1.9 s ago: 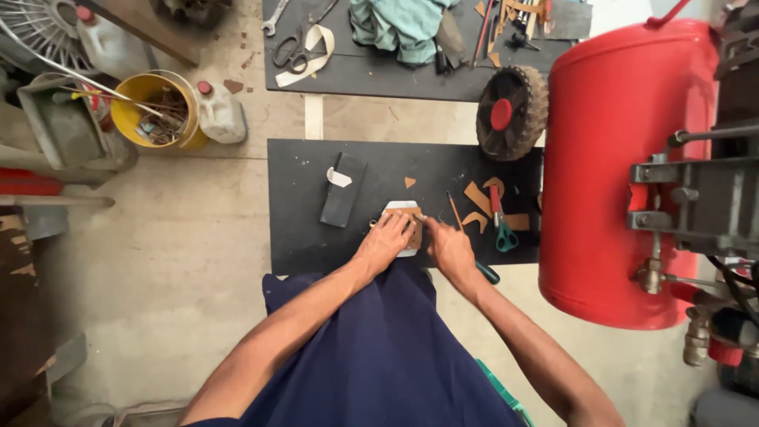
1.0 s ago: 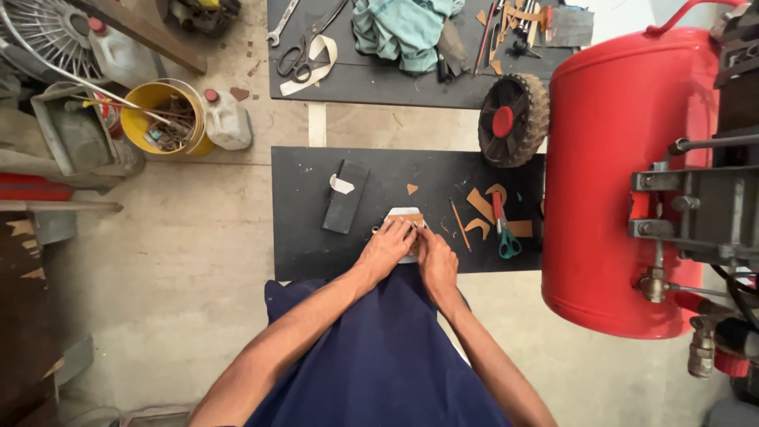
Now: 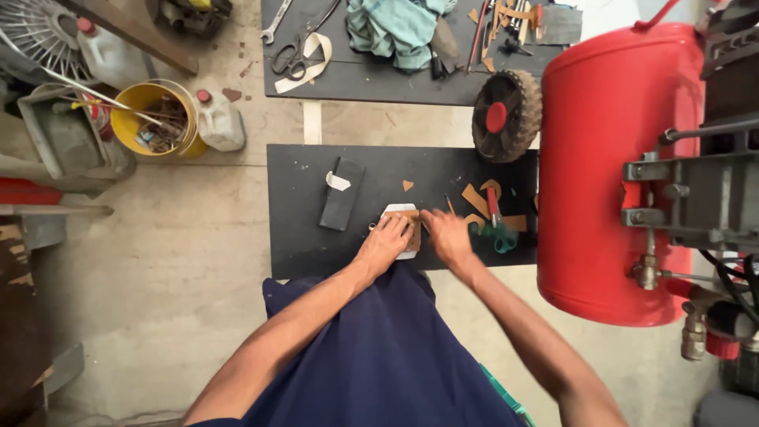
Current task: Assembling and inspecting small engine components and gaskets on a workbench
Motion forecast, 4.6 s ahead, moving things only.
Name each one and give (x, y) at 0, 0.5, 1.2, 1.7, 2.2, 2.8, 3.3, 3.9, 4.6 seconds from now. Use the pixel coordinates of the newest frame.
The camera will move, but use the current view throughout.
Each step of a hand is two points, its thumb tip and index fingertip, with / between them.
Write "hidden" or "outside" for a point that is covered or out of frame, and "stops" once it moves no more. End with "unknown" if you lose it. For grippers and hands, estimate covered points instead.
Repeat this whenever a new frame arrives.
green-handled screwdriver: (483, 230) (481, 237) (483, 196) (504, 184) stops
thin metal rod: hidden hidden (430, 233) (429, 226) (420, 220) (418, 213) (419, 212) (426, 214) (427, 213)
left hand: (408, 247)/(412, 224) (410, 247)/(414, 225) (405, 249)/(411, 226) (408, 248)/(413, 225) (409, 246)/(413, 223) (410, 245)/(414, 222) (410, 234)/(412, 225) (409, 225)/(410, 221) (407, 226)/(410, 222)
right hand: (428, 226)/(421, 221) (429, 226)/(422, 221) (466, 197)/(456, 193) (431, 237)/(436, 225) (425, 226)/(423, 220) (427, 219)/(428, 219) (423, 211)/(425, 208) (424, 214)/(433, 224) (424, 212)/(428, 218)

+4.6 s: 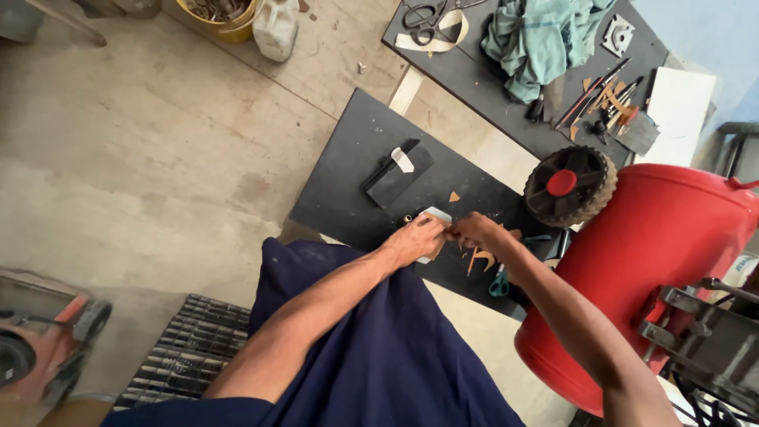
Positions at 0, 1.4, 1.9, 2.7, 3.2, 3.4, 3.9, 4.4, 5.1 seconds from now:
square brown gasket with cutouts: (435, 235) (435, 235) (435, 235) (435, 235) (435, 235) (435, 235) (435, 235) (435, 235) (463, 183)
thin metal rod: (448, 230) (445, 223) (448, 227) (458, 255) (467, 246) (473, 249) (466, 254) stops
left hand: (436, 235)/(440, 234) (434, 235)/(440, 233) (432, 240)/(436, 235) (437, 260)/(458, 232) (420, 227)/(420, 224) (420, 232)/(420, 226) (430, 235)/(430, 225) (440, 230)/(441, 220) (464, 191)/(463, 182)
right hand: (449, 229)/(449, 236) (448, 226)/(452, 225) (451, 232)/(457, 233) (459, 262)/(463, 261) (469, 251)/(473, 251) (473, 253)/(484, 250) (442, 271)/(444, 268) (477, 274)/(478, 270) (461, 284)/(457, 278)

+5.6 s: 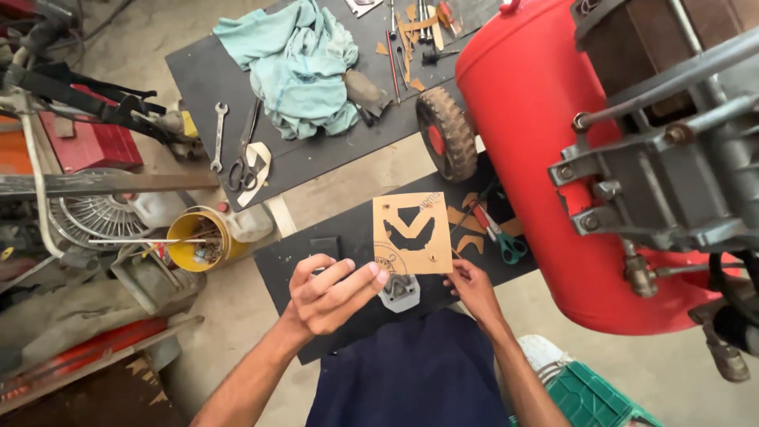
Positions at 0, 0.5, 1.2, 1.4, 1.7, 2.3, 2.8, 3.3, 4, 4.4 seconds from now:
square brown gasket with cutouts: (412, 232) (418, 212) (386, 50) stops
aluminium cylinder head with brass fitting: (398, 291) (398, 291) (398, 291) (398, 291) (398, 291) (389, 281) (480, 327) (619, 332) (501, 330) (395, 316)
left hand: (368, 287)/(385, 278) (385, 249)/(395, 244) (333, 53)/(320, 49) (305, 146)/(305, 142) (278, 297)/(274, 290) (299, 333)/(296, 323) (389, 328)/(385, 318) (496, 317)/(491, 309) (398, 335)/(393, 328) (286, 378)/(284, 367)
right hand: (450, 269)/(445, 265) (457, 262)/(452, 258) (466, 265)/(457, 263) (461, 266)/(456, 266) (431, 287)/(431, 280) (372, 311)/(409, 266) (472, 359)/(483, 317) (606, 355)/(640, 317) (489, 355)/(505, 314) (381, 334)/(413, 300)

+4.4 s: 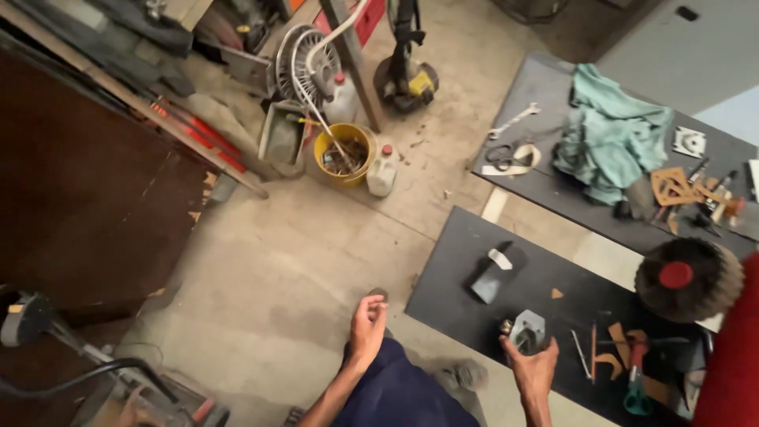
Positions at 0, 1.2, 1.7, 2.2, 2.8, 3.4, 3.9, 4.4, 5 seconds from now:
square brown gasket with cutouts: (672, 186) (672, 186) (672, 186) (672, 186) (672, 186) (672, 186) (707, 145) (604, 130) (589, 136)
aluminium cylinder head with brass fitting: (527, 333) (510, 291) stops
light teal rag: (610, 134) (574, 116) (527, 63) outside (513, 25) (521, 117) stops
L-shaped brown gasket paper offcut: hidden (676, 108) (676, 108) (676, 108) (617, 101) hidden hidden (558, 332) (610, 310)
rough-cut brown gasket piece: hidden hidden (558, 147) (558, 147) hidden hidden hidden (511, 315) (582, 288)
left hand: (381, 308)/(382, 299) (584, 120)/(600, 89) (549, 66)/(549, 53) (514, 42)/(516, 32) (549, 18)/(556, 11) (640, 155)/(628, 124) (722, 130)/(714, 128) (619, 116)/(607, 121) (517, 251)/(516, 241)

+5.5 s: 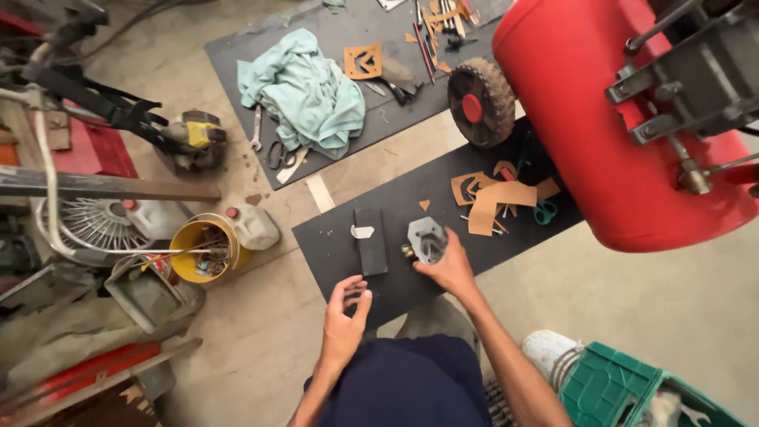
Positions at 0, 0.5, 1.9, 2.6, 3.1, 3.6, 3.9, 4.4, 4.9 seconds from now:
aluminium cylinder head with brass fitting: (427, 240) (418, 248) (404, 255) (425, 267) (440, 272) (432, 272) (441, 276) (438, 288) (481, 316)
left hand: (365, 292)/(361, 279) (442, 246)/(424, 235) (429, 259)/(397, 246) (447, 271)/(428, 264) (391, 258)/(386, 240) (396, 242)/(396, 273) (414, 249)/(410, 282) (397, 259)/(413, 286) (446, 306)/(434, 328)
right hand: (415, 264)/(446, 227) (465, 258)/(447, 250) (439, 227)/(446, 269) (446, 235)/(425, 244) (472, 232)/(443, 234) (450, 228)/(440, 248) (457, 227)/(444, 250) (489, 253)/(452, 263) (501, 263)/(454, 263)

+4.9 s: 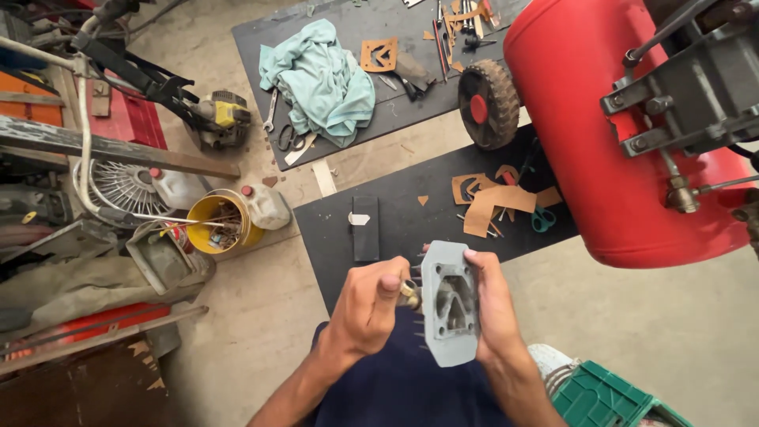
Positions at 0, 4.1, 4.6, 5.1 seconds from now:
aluminium cylinder head with brass fitting: (449, 302) hidden (488, 323) (438, 343)
steel open-end wrench: hidden outside (529, 345) (482, 338)
right hand: (469, 252)/(426, 248) outside (536, 378)/(529, 353) (492, 359)/(482, 336)

